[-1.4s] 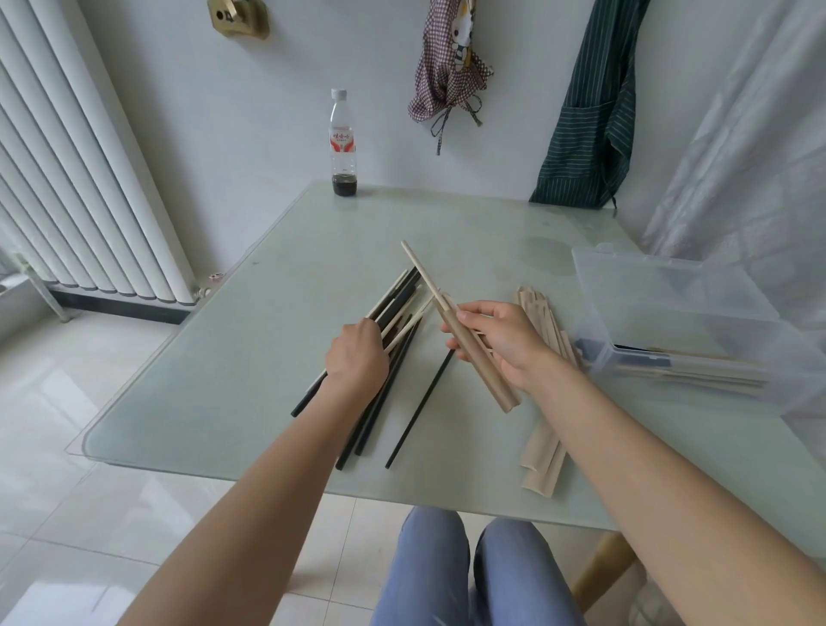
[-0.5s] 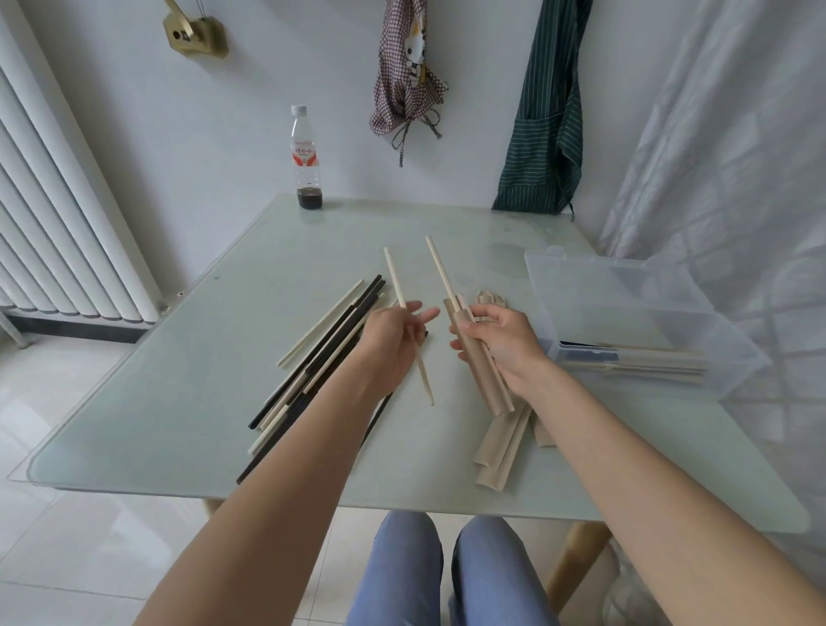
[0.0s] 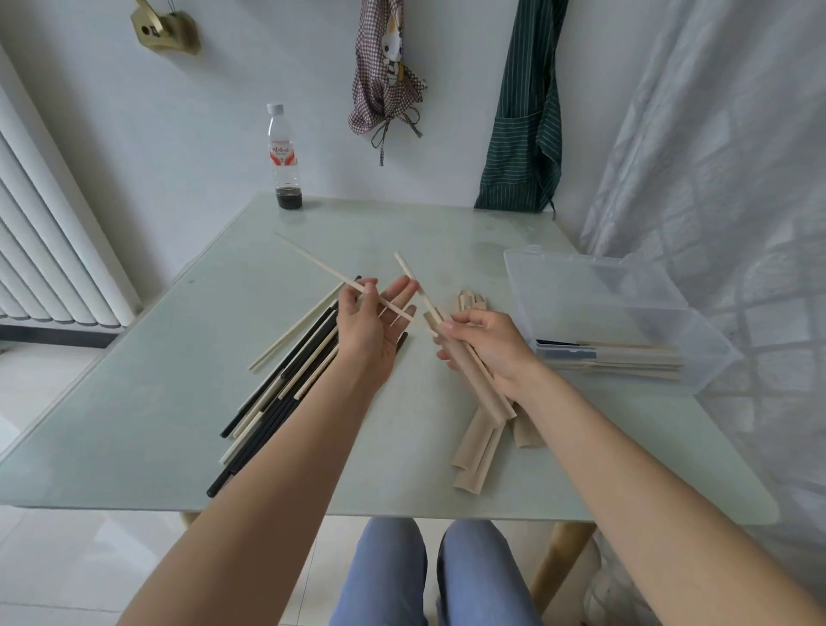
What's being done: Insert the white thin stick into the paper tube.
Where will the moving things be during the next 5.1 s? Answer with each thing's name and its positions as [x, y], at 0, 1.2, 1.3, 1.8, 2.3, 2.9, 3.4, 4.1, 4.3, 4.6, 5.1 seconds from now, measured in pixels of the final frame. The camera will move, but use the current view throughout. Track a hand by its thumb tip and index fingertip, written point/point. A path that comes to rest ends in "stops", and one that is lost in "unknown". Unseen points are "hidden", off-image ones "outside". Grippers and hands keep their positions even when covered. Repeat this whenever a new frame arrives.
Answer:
white thin stick: [348, 280] [352, 269] [352, 269] [346, 270] [360, 280] [389, 290] [399, 295] [431, 311] [440, 313] [444, 310] [578, 308]
white thin stick: [440, 320] [435, 321] [436, 322] [437, 321] [435, 320] [435, 325] [435, 323] [436, 311] [440, 310] [444, 307] [578, 305]
brown paper tube: [470, 369] [474, 371] [474, 371] [477, 369] [477, 365] [477, 369] [476, 368] [480, 342] [483, 340] [485, 332] [620, 312]
left hand: [373, 283]/[381, 282] [374, 273]/[381, 272] [374, 274]/[381, 272] [367, 274]/[376, 271] [375, 282]/[382, 279] [392, 298]/[411, 303] [391, 293]/[399, 300] [393, 289]/[401, 296] [388, 286]/[396, 292] [392, 275]/[396, 283] [526, 298]/[536, 296]
right hand: [441, 325]/[441, 326] [441, 330]/[438, 326] [442, 328]/[438, 323] [443, 325]/[439, 320] [443, 327]/[437, 318] [443, 333]/[438, 323] [442, 332]/[436, 322] [445, 317]/[438, 312] [449, 317]/[442, 311] [460, 310]/[451, 299] [596, 302]/[582, 299]

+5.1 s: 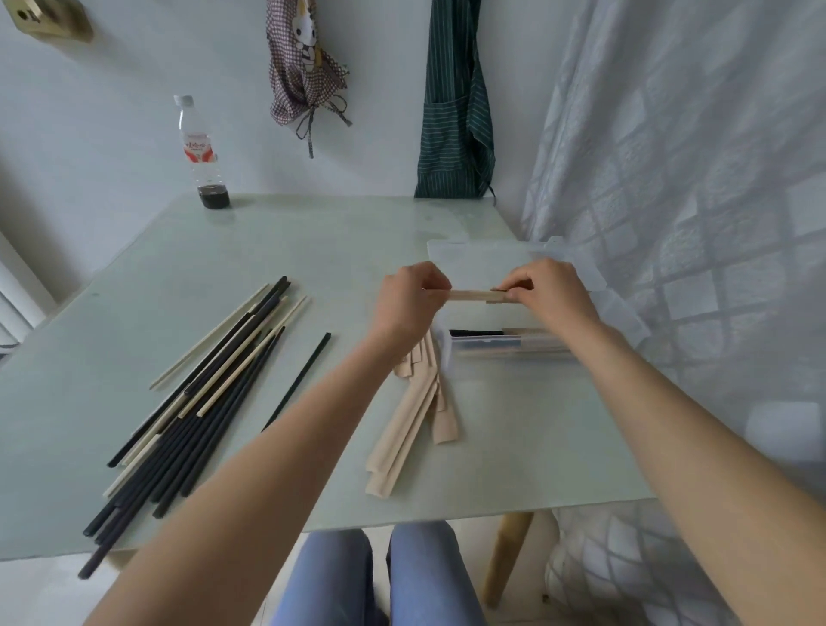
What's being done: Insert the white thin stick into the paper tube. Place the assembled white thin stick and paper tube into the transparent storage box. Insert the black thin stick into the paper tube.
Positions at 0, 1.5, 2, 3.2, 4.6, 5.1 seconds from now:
brown paper tube: [400, 419] [360, 409] [323, 351] [354, 357] [380, 382] [384, 385]
black thin stick: [284, 400] [284, 400] [284, 400] [280, 332] [245, 297] [249, 296]
left hand: [436, 291]/[447, 288] [359, 398]/[355, 398] [335, 356]/[322, 353] [283, 334]/[294, 331] [271, 308]/[275, 303] [274, 307]/[279, 300]
right hand: [509, 289]/[497, 287] [408, 385]/[388, 364] [334, 341]/[337, 346] [347, 352]/[330, 340] [361, 346]/[352, 352] [359, 346]/[345, 354]

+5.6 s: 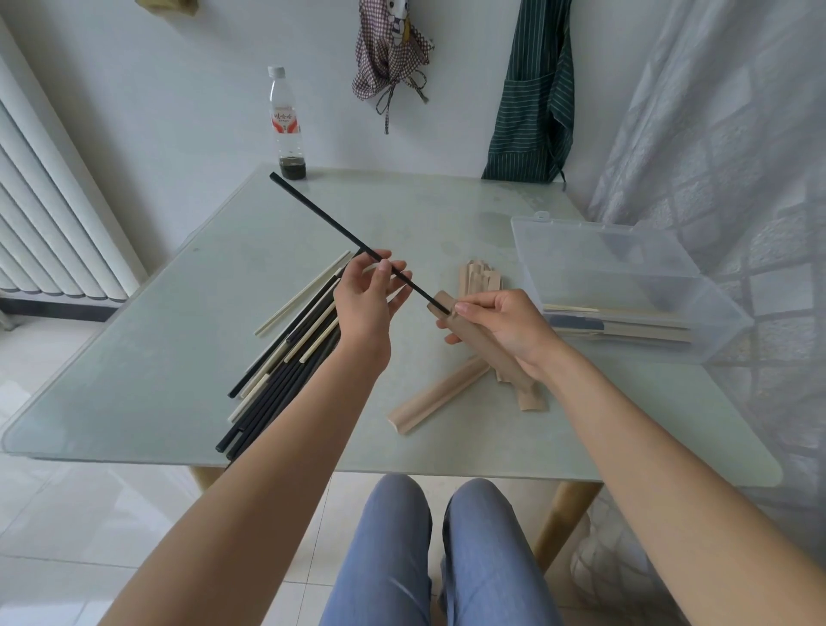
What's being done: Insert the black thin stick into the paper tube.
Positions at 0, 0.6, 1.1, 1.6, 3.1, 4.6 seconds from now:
black thin stick: [364, 248] [357, 254] [358, 241] [353, 242] [342, 236] [358, 220]
left hand: [385, 263]/[393, 255] [403, 275]/[383, 260] [405, 269]/[388, 254] [406, 270]/[389, 254] [400, 266]/[382, 249] [405, 257]/[390, 238]
right hand: [456, 306]/[442, 311] [449, 317]/[446, 312] [450, 315]/[446, 305] [448, 315]/[447, 305] [442, 319]/[445, 312] [454, 287]/[437, 290]

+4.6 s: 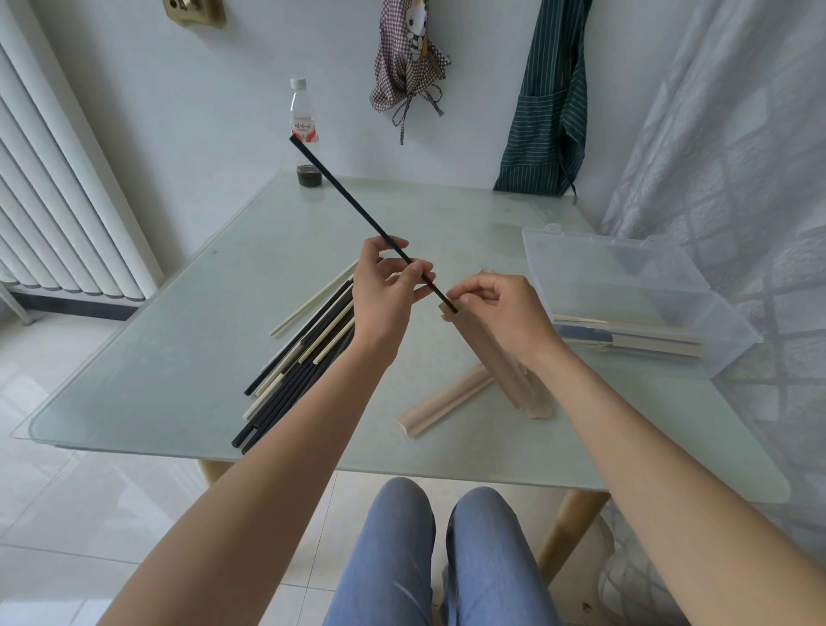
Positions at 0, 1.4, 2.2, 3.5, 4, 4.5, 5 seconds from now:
brown paper tube: [489, 352] [475, 361] [480, 359] [462, 399] [460, 401] [474, 388] [468, 384]
black thin stick: [378, 228] [378, 211] [369, 227] [366, 275] [373, 274] [372, 268] [378, 274]
left hand: [420, 265]/[406, 246] [426, 266]/[418, 245] [419, 268]/[408, 254] [395, 310]/[394, 302] [403, 310]/[400, 302] [403, 299]/[398, 288] [398, 296]/[396, 280]
right hand: [467, 296]/[450, 298] [466, 301]/[468, 285] [471, 295]/[472, 288] [436, 364]/[441, 355] [439, 357]/[441, 355] [442, 340]/[439, 338] [434, 338]/[433, 336]

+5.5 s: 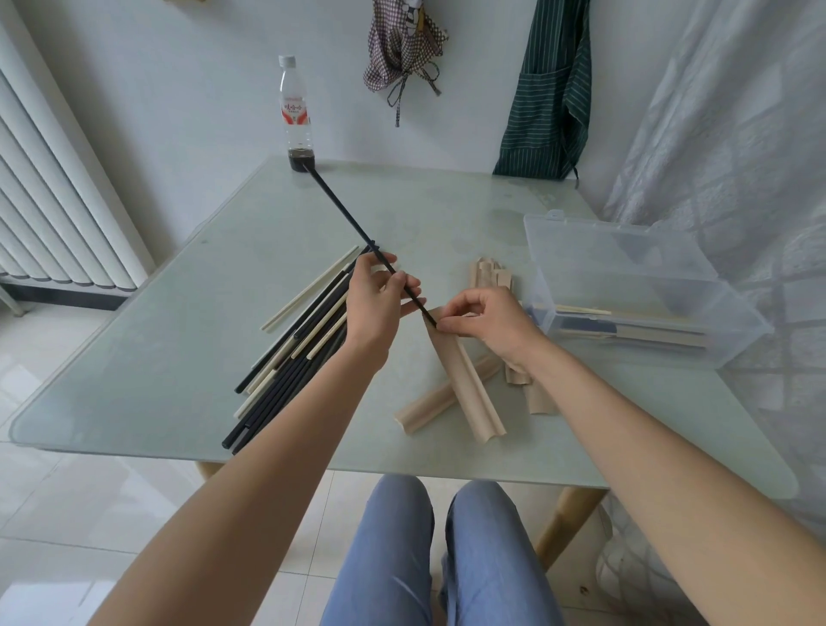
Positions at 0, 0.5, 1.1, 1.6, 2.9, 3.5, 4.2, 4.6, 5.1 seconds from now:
brown paper tube: [465, 379] [478, 373] [452, 367] [432, 357] [429, 366] [432, 365] [420, 350] [415, 336] [424, 324]
black thin stick: [374, 249] [384, 239] [471, 207] [517, 216] [513, 216] [509, 214] [519, 216] [513, 249] [495, 266]
left hand: [396, 276]/[396, 261] [410, 271]/[409, 252] [456, 328]/[445, 332] [455, 314]/[449, 319] [450, 314]/[452, 312] [446, 305]/[449, 304] [465, 311]/[442, 290] [461, 301]/[441, 282] [465, 292]/[455, 277]
right hand: [436, 328]/[442, 319] [433, 321]/[441, 310] [446, 303]/[448, 297] [452, 304]/[463, 298] [458, 306]/[462, 300] [458, 303]/[463, 296] [454, 303]/[461, 296] [477, 275]/[461, 287] [489, 259]/[479, 271]

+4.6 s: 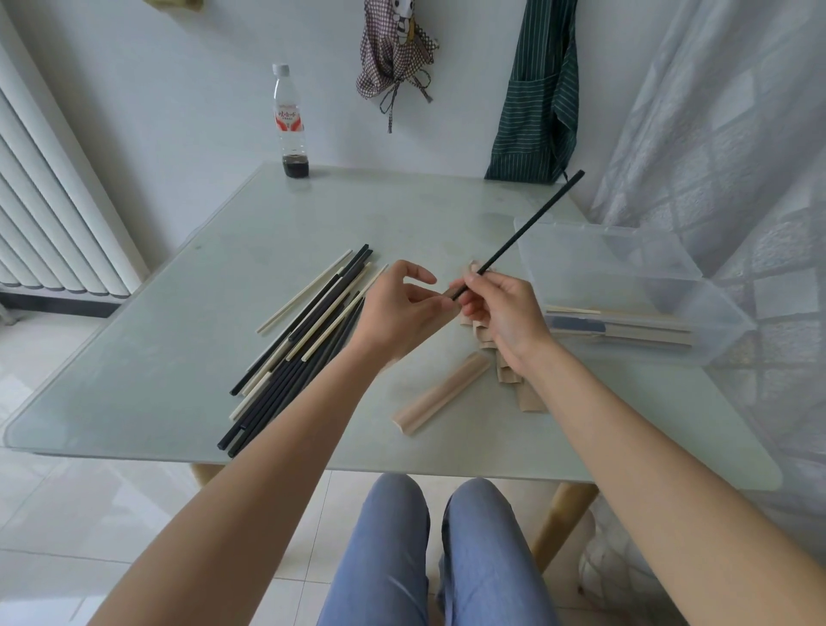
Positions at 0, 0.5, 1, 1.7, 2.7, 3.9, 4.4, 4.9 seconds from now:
brown paper tube: [408, 336] [416, 324] [417, 343] [422, 318] [479, 331] [500, 318] [510, 312] [614, 280]
black thin stick: [502, 250] [484, 267] [459, 285] [401, 265] [457, 280] [453, 311] [461, 304] [558, 273]
black thin stick: hidden hidden hidden [306, 334] [357, 294] [397, 297] [456, 300] [558, 269]
left hand: [452, 301]/[433, 283] [456, 292]/[446, 278] [455, 295]/[447, 280] [321, 345]/[325, 341] [360, 280]/[367, 277] [407, 283]/[406, 286] [415, 278]/[420, 287] [516, 250]/[502, 256]
right hand: [468, 275]/[452, 288] [479, 260]/[468, 272] [470, 258]/[457, 266] [401, 305]/[391, 297] [464, 289]/[455, 291] [457, 309]/[446, 314] [468, 304]/[456, 304] [558, 269]/[543, 266]

